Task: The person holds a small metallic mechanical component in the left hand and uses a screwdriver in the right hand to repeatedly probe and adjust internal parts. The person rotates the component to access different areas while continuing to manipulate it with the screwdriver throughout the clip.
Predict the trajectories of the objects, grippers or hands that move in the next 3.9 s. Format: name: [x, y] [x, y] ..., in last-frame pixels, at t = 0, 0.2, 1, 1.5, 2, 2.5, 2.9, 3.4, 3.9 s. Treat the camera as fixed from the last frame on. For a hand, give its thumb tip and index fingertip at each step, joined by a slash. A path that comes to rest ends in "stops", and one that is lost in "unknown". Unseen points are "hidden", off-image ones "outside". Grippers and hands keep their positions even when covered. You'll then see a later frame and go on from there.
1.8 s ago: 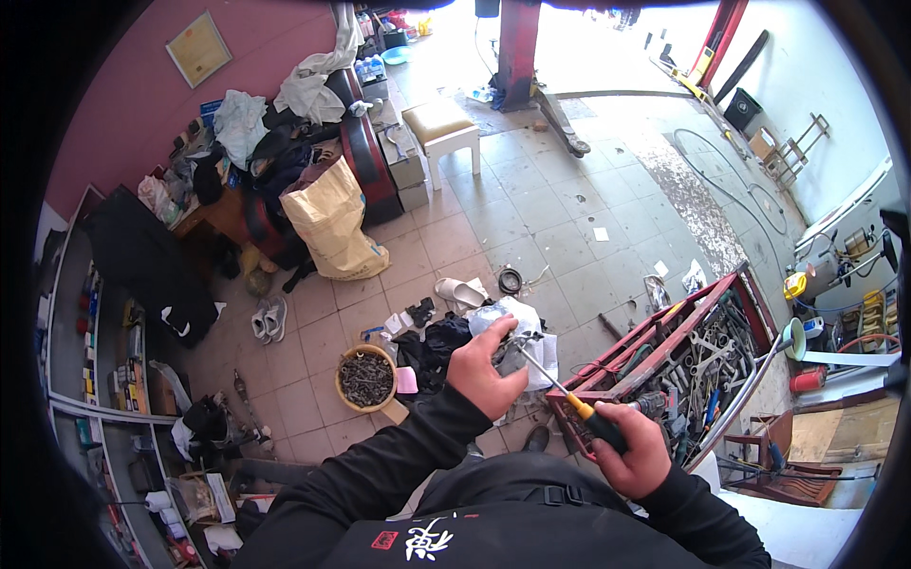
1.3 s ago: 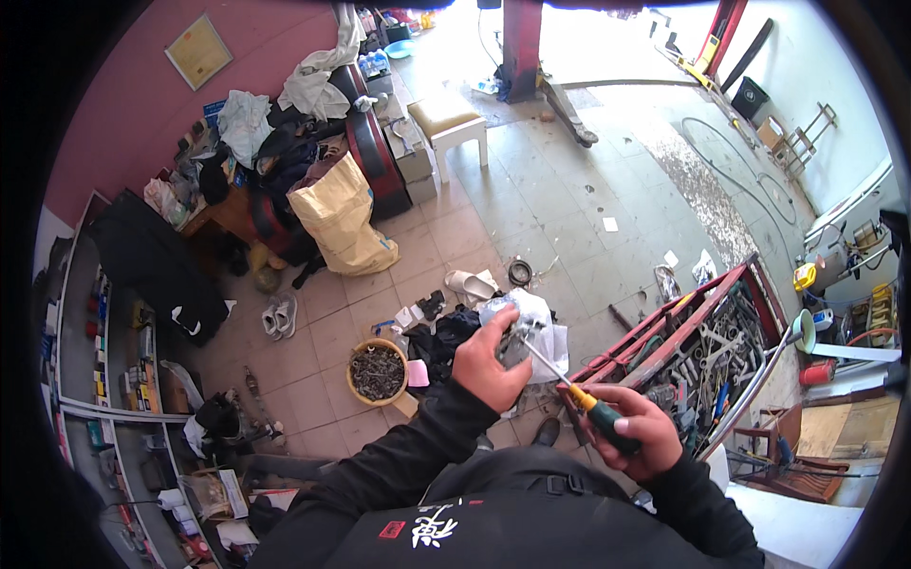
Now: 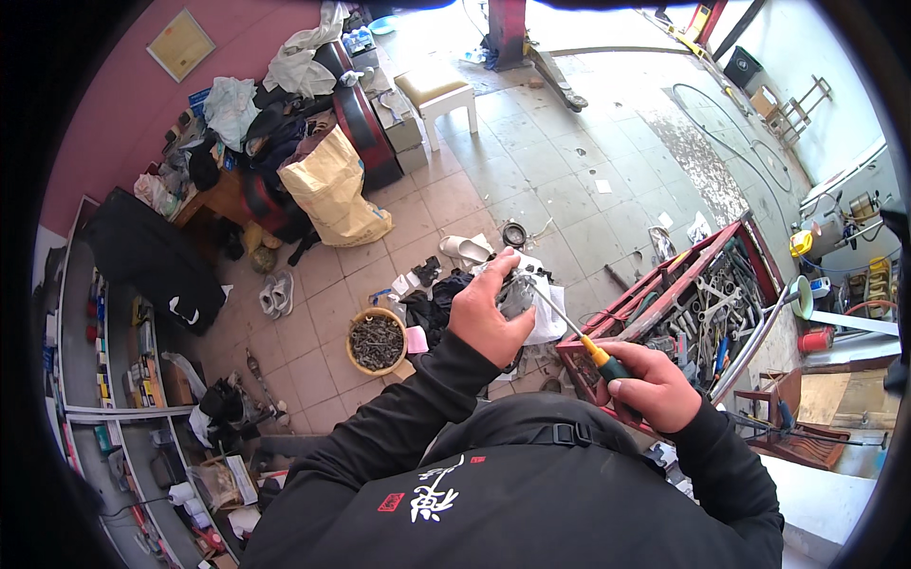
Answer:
small metal fog lamp with glass lens: [517, 294] [519, 295] [523, 300] [524, 303] [519, 291] [521, 284] [543, 355] [538, 362] [535, 341]
green and yellow handled screwdriver: [592, 349] [594, 350] [598, 348] [588, 356] [581, 341] [604, 320] [608, 346] [607, 333] [598, 298]
left hand: [529, 307]/[512, 258] [532, 308]/[516, 258] [534, 313]/[521, 262] [534, 317]/[521, 271] [530, 304]/[515, 258] [534, 303]/[516, 261] [538, 351]/[540, 321] [515, 321]/[535, 320] [502, 292]/[531, 303]
right hand: [614, 389]/[592, 349] [616, 387]/[592, 350] [623, 381]/[594, 351] [602, 394]/[587, 354] [598, 381]/[596, 334] [602, 363]/[601, 331] [610, 390]/[608, 357] [592, 370]/[593, 350] [582, 324]/[582, 319]

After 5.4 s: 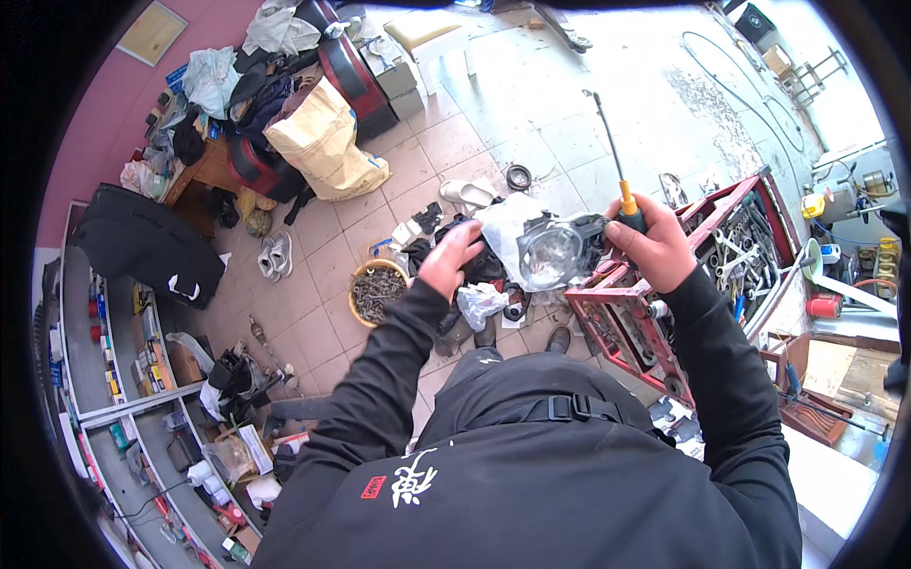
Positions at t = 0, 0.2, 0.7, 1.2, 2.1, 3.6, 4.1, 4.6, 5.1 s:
small metal fog lamp with glass lens: [555, 253] [563, 271] [558, 282] [552, 303] [528, 265] [555, 248] [551, 255] [554, 255] [527, 256]
green and yellow handled screwdriver: [626, 196] [625, 196] [609, 210] [690, 290] hidden hidden hidden hidden hidden
long screwdriver with dark green handle: hidden hidden hidden hidden hidden [615, 311] [610, 314] [613, 318] [632, 343]
left hand: [465, 244]/[476, 237] [521, 205]/[559, 238] [539, 236]/[579, 258] [533, 270]/[570, 274] [493, 228]/[528, 235] [512, 207]/[556, 214] [508, 214]/[552, 219] [512, 220]/[555, 218] [528, 278]/[498, 214]
right hand: [607, 228]/[605, 220] [614, 230]/[604, 222] [599, 243]/[590, 232] [681, 298]/[684, 296] [716, 357]/[719, 357] [623, 340]/[637, 309] [613, 337]/[631, 321] [612, 342]/[636, 332] [646, 376]/[649, 347]

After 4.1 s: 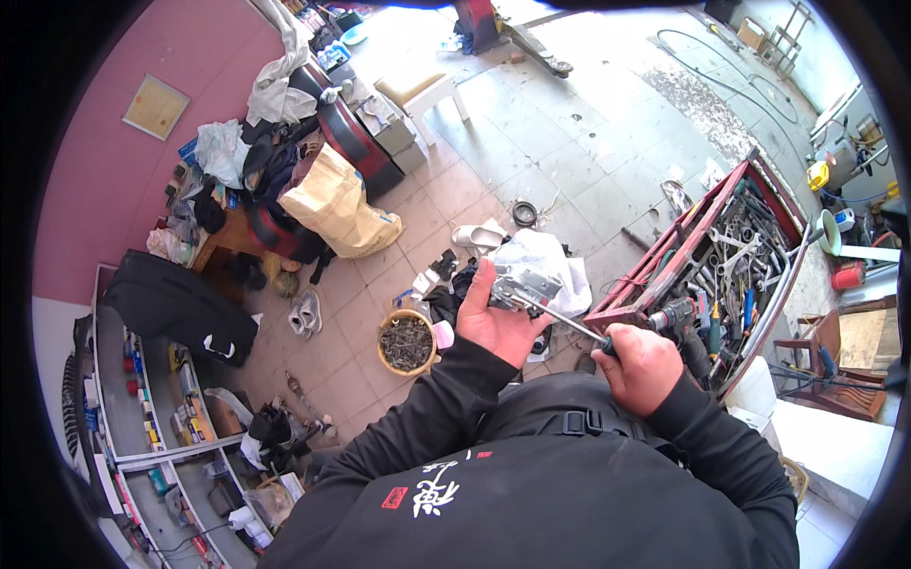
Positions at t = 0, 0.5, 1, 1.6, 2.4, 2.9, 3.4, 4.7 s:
small metal fog lamp with glass lens: [522, 289] [525, 288] [499, 293] [511, 362] [524, 324] [534, 332] [522, 351] [517, 375]
long screwdriver with dark green handle: [591, 334] [596, 338] [611, 360] [621, 390] [567, 310] [560, 283] [591, 301] [640, 380]
left hand: [475, 258]/[521, 256] [479, 263]/[523, 253] [497, 313]/[472, 258] [491, 372]/[506, 332] [525, 346]/[530, 320] [496, 323]/[508, 283] [529, 318]/[540, 320] [524, 398]/[541, 345]
right hand: [597, 356]/[612, 338] [597, 361]/[621, 348] [629, 390]/[629, 361] [645, 410]/[643, 387] [565, 310]/[555, 328] [554, 344]/[556, 310] [603, 342]/[602, 317] [691, 396]/[670, 351]

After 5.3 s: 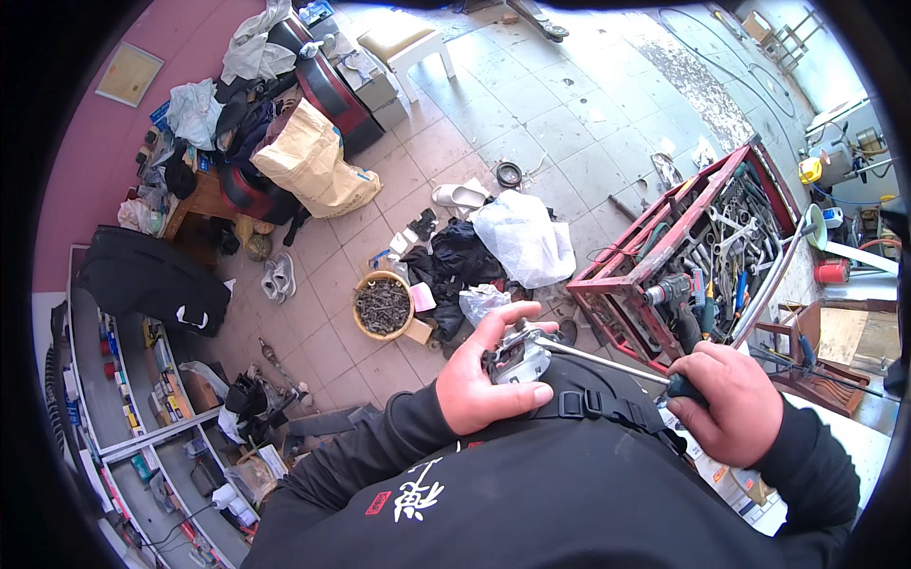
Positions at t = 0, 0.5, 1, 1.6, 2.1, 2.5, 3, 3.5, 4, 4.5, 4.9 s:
small metal fog lamp with glass lens: [518, 357] [532, 376] [526, 369] [524, 367] [532, 369] [531, 369] [534, 374] [533, 376] [523, 362] [531, 370] [531, 371]
long screwdriver with dark green handle: [648, 376] [615, 382] [657, 381] [645, 367] [661, 367] [649, 367] [665, 370] [665, 372] [637, 381] [668, 373] [661, 376]
left hand: [545, 396]/[537, 308] [551, 408]/[550, 317] [551, 411]/[544, 308] [544, 405]/[547, 316] [550, 411]/[562, 327] [549, 406]/[560, 324] [555, 423]/[563, 326] [552, 414]/[561, 328] [543, 397]/[543, 319] [551, 407]/[553, 327] [547, 405]/[554, 329]
right hand: [674, 405]/[678, 374] [633, 410]/[649, 387] [674, 404]/[679, 387] [655, 388]/[673, 379] [675, 380]/[695, 387] [661, 383]/[674, 377] [677, 386]/[694, 384] [679, 388]/[696, 385] [646, 402]/[668, 396] [680, 396]/[710, 388] [670, 399]/[701, 390]

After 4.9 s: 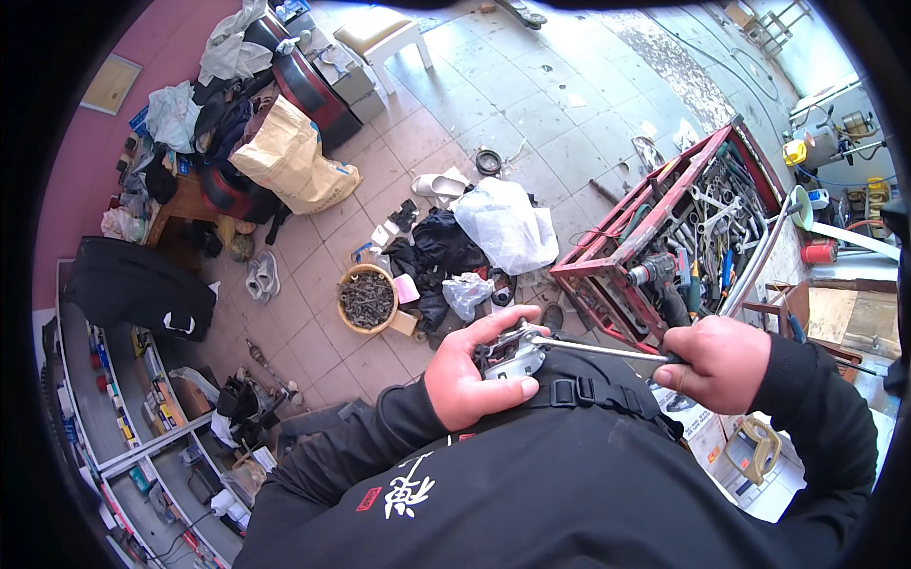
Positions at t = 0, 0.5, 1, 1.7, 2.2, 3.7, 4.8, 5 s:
small metal fog lamp with glass lens: [512, 354] [504, 351] [504, 346] [511, 349] [516, 358] [476, 260] [452, 274] [456, 274]
green and yellow handled screwdriver: hidden hidden hidden hidden hidden [695, 238] [592, 300] [593, 301]
long screwdriver with dark green handle: [648, 356] [621, 355] [617, 349] [633, 348] [633, 339] hidden hidden hidden
left hand: [530, 388]/[535, 311] [517, 385]/[525, 310] [517, 376]/[525, 305] [524, 386]/[536, 305] [529, 394]/[544, 312] [502, 284]/[472, 210] [487, 294]/[455, 222] [487, 296]/[458, 225]
right hand: [658, 379]/[690, 368] [629, 376]/[659, 361] [617, 369]/[645, 355] [642, 368]/[660, 358] [647, 358]/[669, 341] [720, 297]/[731, 268] [653, 347]/[660, 304] [656, 343]/[655, 308]

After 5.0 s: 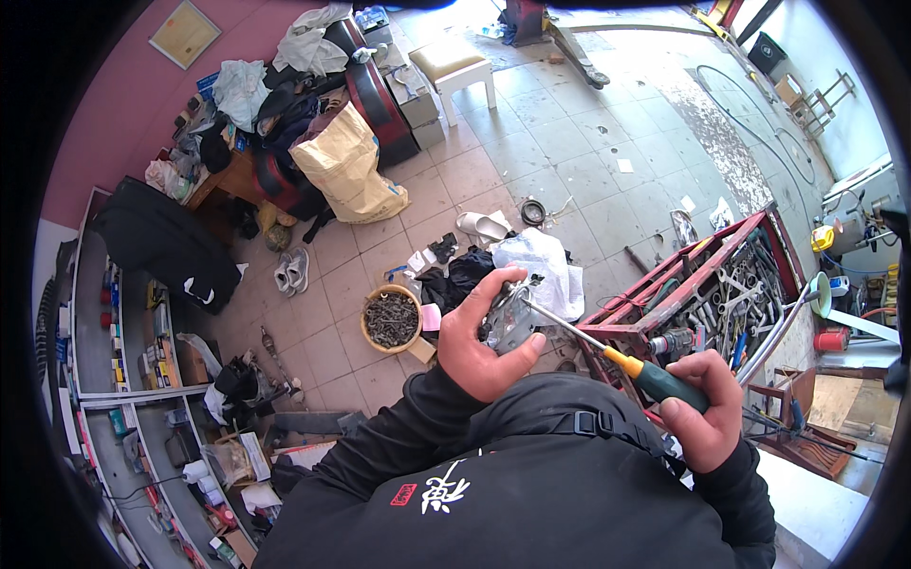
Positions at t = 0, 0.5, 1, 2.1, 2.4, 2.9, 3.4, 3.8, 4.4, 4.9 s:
small metal fog lamp with glass lens: [508, 316] [510, 322] [518, 323] [530, 326] [529, 321] [524, 308] [529, 298] [534, 295] [525, 286] [548, 285]
green and yellow handled screwdriver: [621, 360] [606, 368] [612, 376] [625, 376] [612, 376] [610, 361] [608, 360] [607, 361] [604, 341] [649, 353]
left hand: [531, 340]/[519, 273] [528, 337]/[513, 274] [535, 336]/[521, 273] [544, 341]/[538, 276] [544, 335]/[536, 278] [540, 328]/[528, 266] [544, 315]/[535, 256] [547, 310]/[542, 256] [539, 303]/[538, 251] [553, 301]/[553, 256]
right hand: [668, 403]/[672, 374] [636, 417]/[648, 392] [640, 427]/[629, 375] [654, 415]/[645, 377] [631, 419]/[629, 379] [636, 403]/[627, 367] [636, 399]/[618, 355] [622, 399]/[613, 362] [617, 383]/[616, 353] [646, 389]/[661, 362]

